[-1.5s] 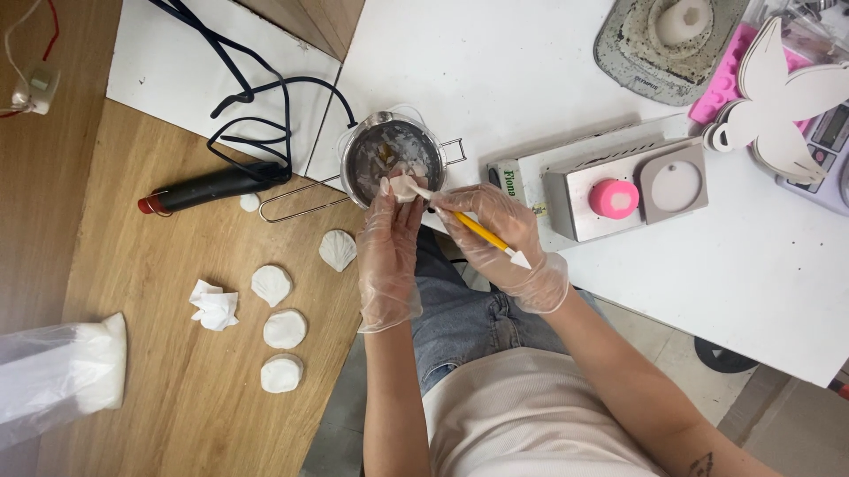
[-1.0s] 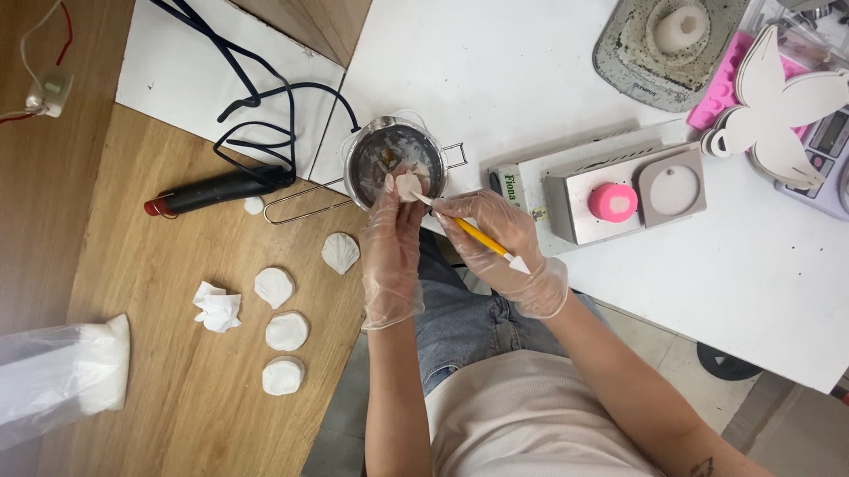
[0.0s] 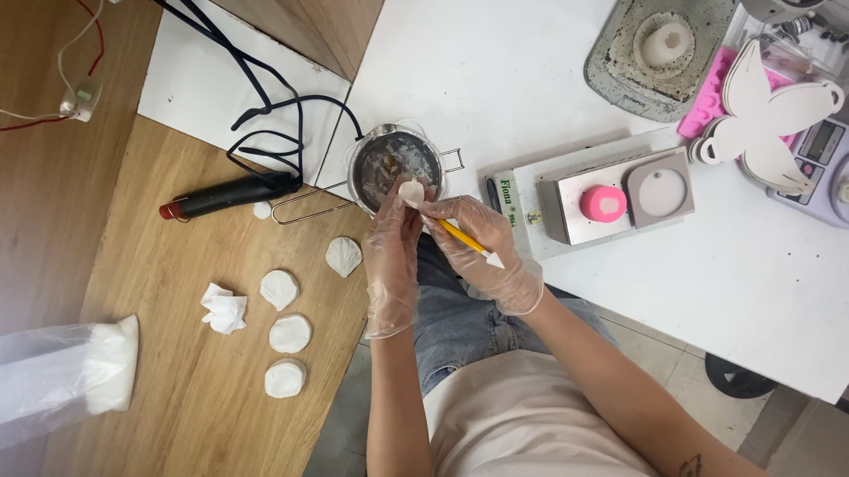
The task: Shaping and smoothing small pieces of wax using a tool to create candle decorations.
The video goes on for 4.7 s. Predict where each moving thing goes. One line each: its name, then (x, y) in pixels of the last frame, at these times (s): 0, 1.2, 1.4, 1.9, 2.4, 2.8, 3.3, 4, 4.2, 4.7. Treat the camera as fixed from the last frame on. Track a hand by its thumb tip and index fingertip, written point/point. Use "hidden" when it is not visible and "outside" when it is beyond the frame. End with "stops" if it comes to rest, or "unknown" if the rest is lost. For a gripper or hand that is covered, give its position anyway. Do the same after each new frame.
yellow sculpting tool with white tips: (456, 233) (452, 226) (455, 218) (453, 228) (450, 227) (453, 222) (455, 185) (454, 162) stops
small round white wax disc: (411, 192) (403, 190) (406, 192) (407, 191) (403, 190) (396, 187) (378, 188) (409, 230) (406, 230) (419, 227)
left hand: (396, 196)/(407, 177) (403, 193)/(398, 177) (406, 193)/(404, 179) (405, 195)/(403, 181) (401, 193)/(398, 180) (396, 192)/(394, 175) (380, 191)/(377, 174) (407, 230)/(413, 213) (404, 231)/(405, 212) (419, 229)/(419, 212)
right hand: (427, 225)/(427, 208) (427, 217)/(427, 204) (430, 207)/(432, 197) (427, 215)/(430, 206) (424, 217)/(426, 207) (424, 211)/(432, 206) (427, 178)/(432, 181) (427, 154)/(427, 167) stops

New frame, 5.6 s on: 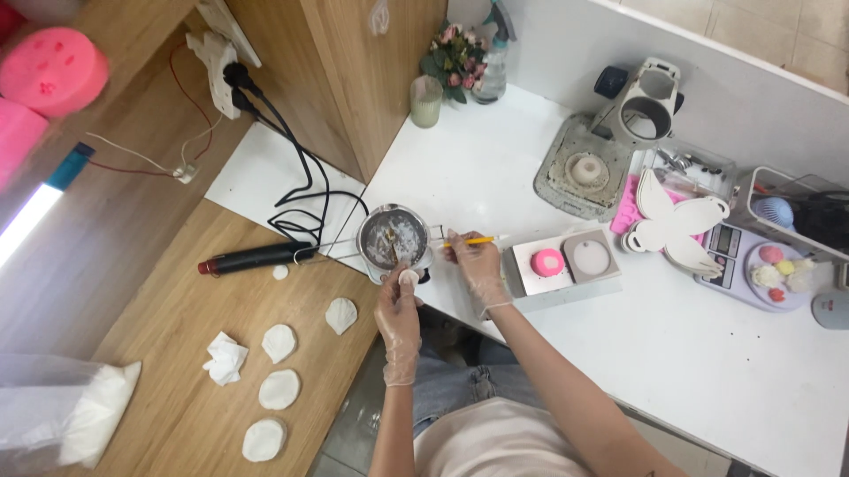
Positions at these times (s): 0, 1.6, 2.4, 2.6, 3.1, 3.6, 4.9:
yellow sculpting tool with white tips: (471, 241) (465, 276) (478, 228) (472, 224) (487, 239) (497, 242) (474, 229)
small round white wax disc: (407, 278) hidden (321, 245) (315, 243) (309, 236) (306, 238) (432, 236)
right hand: (450, 233)/(449, 245) (449, 270)/(453, 277) (460, 217)/(457, 224) (454, 214)/(453, 221) (466, 233)/(465, 242) (477, 237)/(476, 243) (448, 230)/(447, 214)

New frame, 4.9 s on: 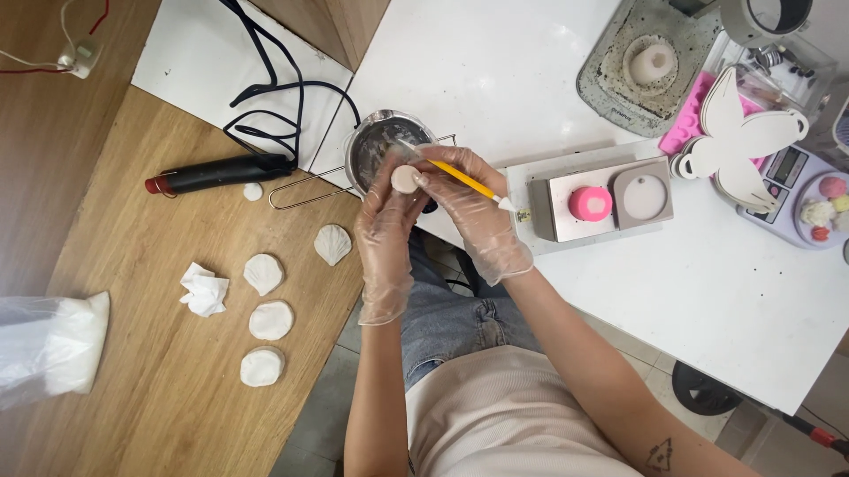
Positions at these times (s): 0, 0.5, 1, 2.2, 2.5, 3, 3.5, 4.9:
yellow sculpting tool with white tips: (458, 175) (447, 177) (469, 204) (473, 225) (473, 218) (454, 213) (469, 199) (477, 236)
small round white wax disc: (405, 179) (400, 187) (397, 178) (383, 194) (393, 192) (389, 179) (398, 189) hidden
left hand: (402, 186)/(393, 152) (383, 193)/(393, 165) (379, 186)/(392, 162) (377, 206)/(384, 183) (385, 201)/(392, 185) (372, 187)/(379, 171) (385, 187)/(393, 174) (267, 244)/(256, 243)
right hand: (425, 177)/(423, 152) (413, 171)/(411, 154) (439, 182)/(433, 189) (449, 205)/(437, 203) (449, 198)/(438, 198) (428, 193)/(421, 195) (445, 180)/(438, 184) (447, 215)/(439, 218)

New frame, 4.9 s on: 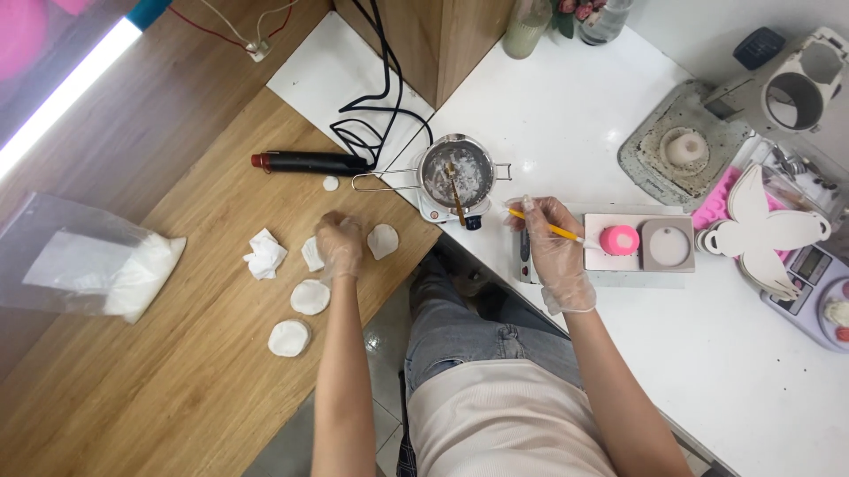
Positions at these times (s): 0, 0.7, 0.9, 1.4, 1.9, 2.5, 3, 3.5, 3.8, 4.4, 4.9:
yellow sculpting tool with white tips: (548, 228) (499, 200) (512, 186) (539, 182) (521, 185) (577, 207) (596, 203) (655, 248) (722, 274) (765, 303) (770, 298)
thick white petal-shaped piece: (312, 253) (312, 253) (312, 253) (312, 253) (312, 253) (330, 247) (381, 206) (511, 178) (551, 176) (625, 230) (555, 208)
left hand: (353, 217)/(343, 216) (419, 162)/(453, 158) (424, 162)/(458, 162) (431, 162)/(467, 161) (426, 182)/(455, 178) (348, 255)/(304, 240) (381, 205)/(384, 196) (491, 163)/(552, 142) (529, 176)/(580, 145) (634, 216)/(679, 189) (541, 177)/(624, 183)
right hand: (528, 202)/(517, 208) (481, 187)/(476, 193) (497, 172)/(492, 182) (509, 167)/(504, 179) (513, 166)/(502, 176) (568, 182)/(555, 191) (593, 177)/(574, 186) (675, 218)/(620, 220) (754, 251)/(688, 237) (825, 276)/(740, 258) (814, 277)/(732, 274)

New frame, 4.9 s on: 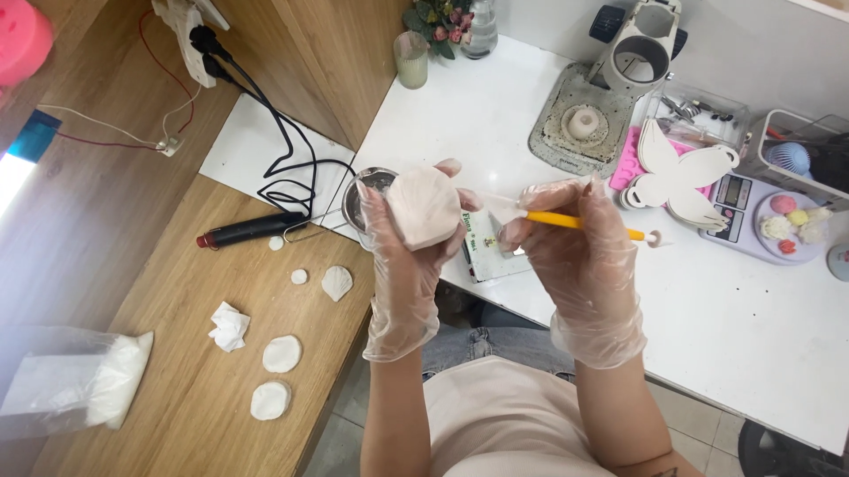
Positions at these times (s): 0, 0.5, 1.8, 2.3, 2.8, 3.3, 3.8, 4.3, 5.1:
yellow sculpting tool with white tips: (577, 223) (545, 232) (512, 246) (516, 234) (542, 214) (553, 210) (555, 216) (551, 215) (438, 219)
thick white petal-shaped piece: (423, 207) (389, 204) (377, 204) (372, 194) (377, 195) (380, 195) (383, 196) (373, 196) (382, 215)
left hand: (360, 184)/(448, 167) (339, 184)/(400, 164) (318, 188)/(377, 155) (340, 172)/(369, 156) (372, 162)/(386, 190) (387, 170)/(393, 176) (395, 186)/(386, 192) (386, 182)/(379, 186) (349, 194)/(384, 189)
right hand: (600, 193)/(542, 213) (547, 194)/(502, 213) (486, 221)/(464, 230) (492, 206)/(470, 219) (522, 184)/(499, 199) (535, 180)/(507, 197) (537, 185)/(509, 202) (529, 186)/(505, 202) (421, 209)/(414, 207)

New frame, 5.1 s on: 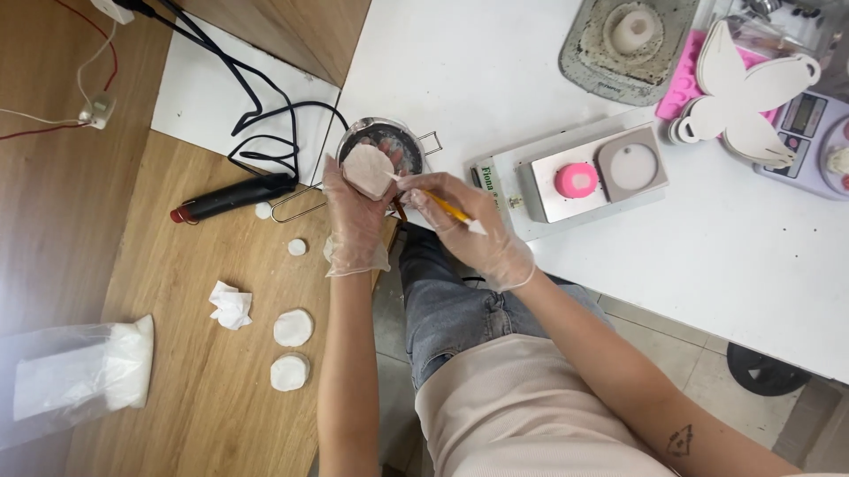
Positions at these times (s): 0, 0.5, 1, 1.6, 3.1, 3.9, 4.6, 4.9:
yellow sculpting tool with white tips: (442, 204) (423, 214) (421, 219) (414, 227) (417, 218) (425, 219) (423, 215) (428, 206)
left hand: (324, 155)/(367, 141) (349, 167)/(369, 156) (341, 161)/(355, 143) (338, 161)/(362, 136) (333, 170)/(359, 151) (336, 169)/(351, 160) (339, 167)/(363, 162) (343, 161)/(372, 161)
right hand: (420, 196)/(410, 187) (401, 203)/(395, 195) (403, 211)/(404, 203) (399, 221)/(395, 206) (404, 213)/(397, 194) (411, 209)/(405, 193) (409, 208)/(401, 190) (410, 203)/(403, 186)

